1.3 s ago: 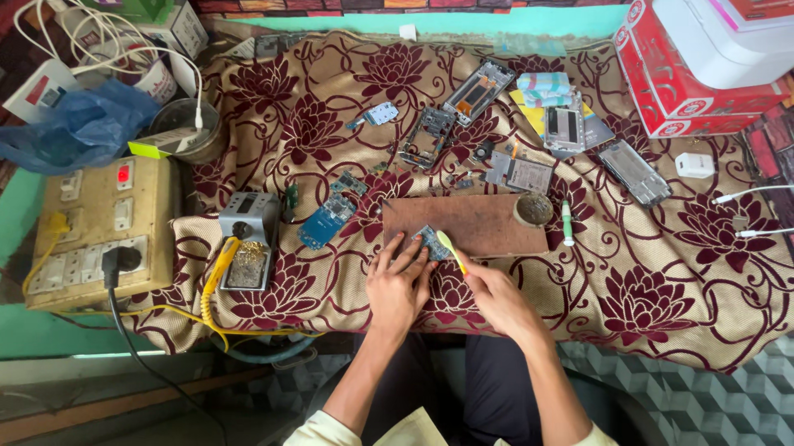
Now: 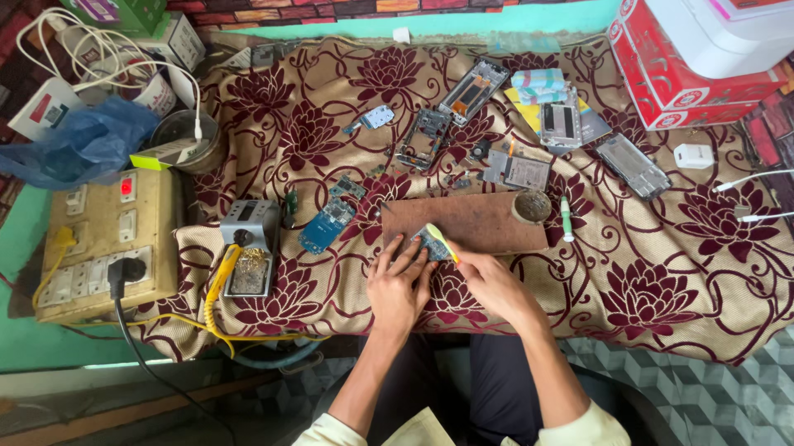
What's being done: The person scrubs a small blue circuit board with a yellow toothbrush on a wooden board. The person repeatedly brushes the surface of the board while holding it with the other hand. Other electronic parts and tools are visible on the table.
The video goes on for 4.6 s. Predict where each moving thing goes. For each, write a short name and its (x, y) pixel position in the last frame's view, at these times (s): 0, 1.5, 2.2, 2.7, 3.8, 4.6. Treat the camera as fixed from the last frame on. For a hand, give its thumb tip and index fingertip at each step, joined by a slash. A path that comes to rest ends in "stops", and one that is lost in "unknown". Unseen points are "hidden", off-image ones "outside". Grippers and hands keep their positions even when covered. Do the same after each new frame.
yellow toothbrush: (452, 254) (462, 278) (449, 263) (452, 262) (444, 245) (473, 278)
right hand: (466, 269)/(452, 244) (473, 294)/(462, 272) (460, 273)/(442, 252) (469, 277)/(456, 259) (449, 250)/(437, 229) (486, 293)/(471, 268)

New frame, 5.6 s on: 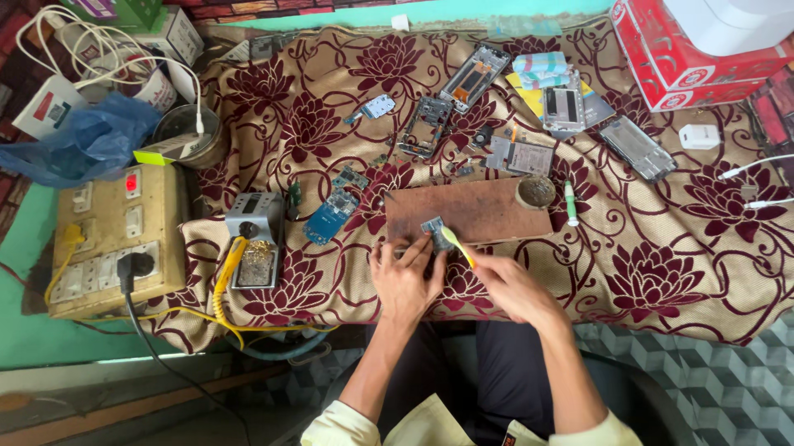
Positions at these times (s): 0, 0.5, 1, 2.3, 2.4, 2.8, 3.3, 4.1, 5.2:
yellow toothbrush: (468, 256) (505, 255) (496, 250) (444, 242) (443, 240) (448, 245) (497, 239) (437, 229) (449, 239)
small blue circuit board: (437, 234) (436, 226) (430, 226) (429, 242) (428, 243) (432, 246) (403, 221) (421, 228) (423, 231)
left hand: (444, 255)/(429, 245) (435, 240)/(411, 219) (420, 231)/(404, 220) (438, 258)/(421, 228) (437, 260)/(420, 227) (443, 269)/(421, 230) (389, 221)/(386, 215) (423, 247)/(420, 228) (421, 248)/(424, 231)
right hand: (484, 273)/(468, 249) (512, 272)/(494, 267) (500, 275)/(498, 241) (457, 262)/(445, 233) (456, 263)/(444, 230) (465, 267)/(453, 237) (498, 259)/(496, 239) (445, 251)/(436, 220) (474, 273)/(451, 234)

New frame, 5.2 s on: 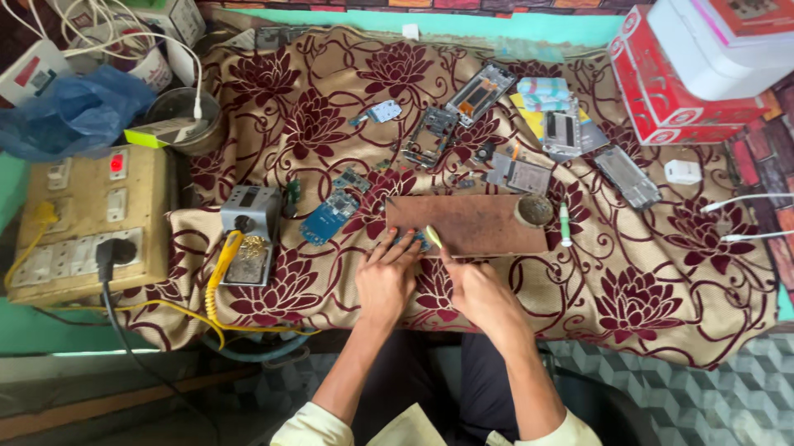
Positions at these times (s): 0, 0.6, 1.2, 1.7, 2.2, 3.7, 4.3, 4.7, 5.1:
yellow toothbrush: (444, 253) (441, 247) (440, 251) (433, 248) (431, 250) (427, 254) (440, 243) (427, 257) (437, 243)
right hand: (467, 288)/(446, 248) (461, 278)/(444, 260) (460, 283)/(445, 266) (447, 277)/(432, 245) (449, 283)/(440, 248) (441, 280)/(435, 241) (449, 282)/(446, 246) (444, 282)/(439, 241) (443, 282)/(440, 240)

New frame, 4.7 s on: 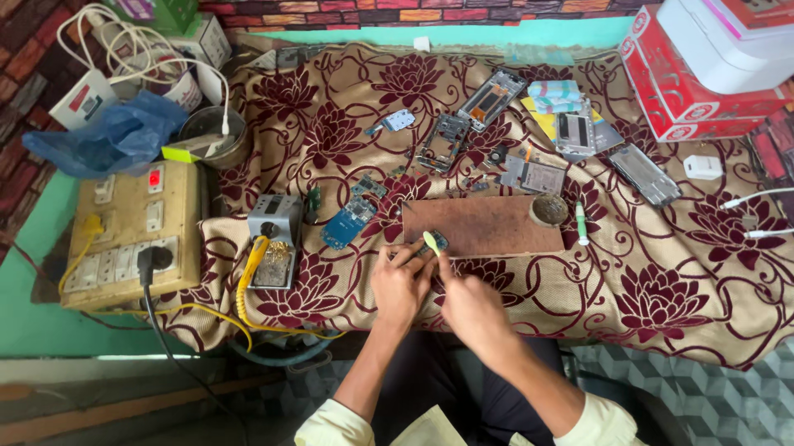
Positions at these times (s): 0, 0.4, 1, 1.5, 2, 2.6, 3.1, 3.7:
yellow toothbrush: (442, 259) (451, 245) (444, 262) (451, 262) (450, 267) (447, 271) (442, 256) (447, 263)
right hand: (459, 284)/(453, 244) (458, 284)/(455, 243) (463, 292)/(455, 252) (472, 295)/(464, 253) (468, 304)/(464, 262) (467, 308)/(457, 265) (455, 279)/(444, 243) (467, 302)/(456, 255)

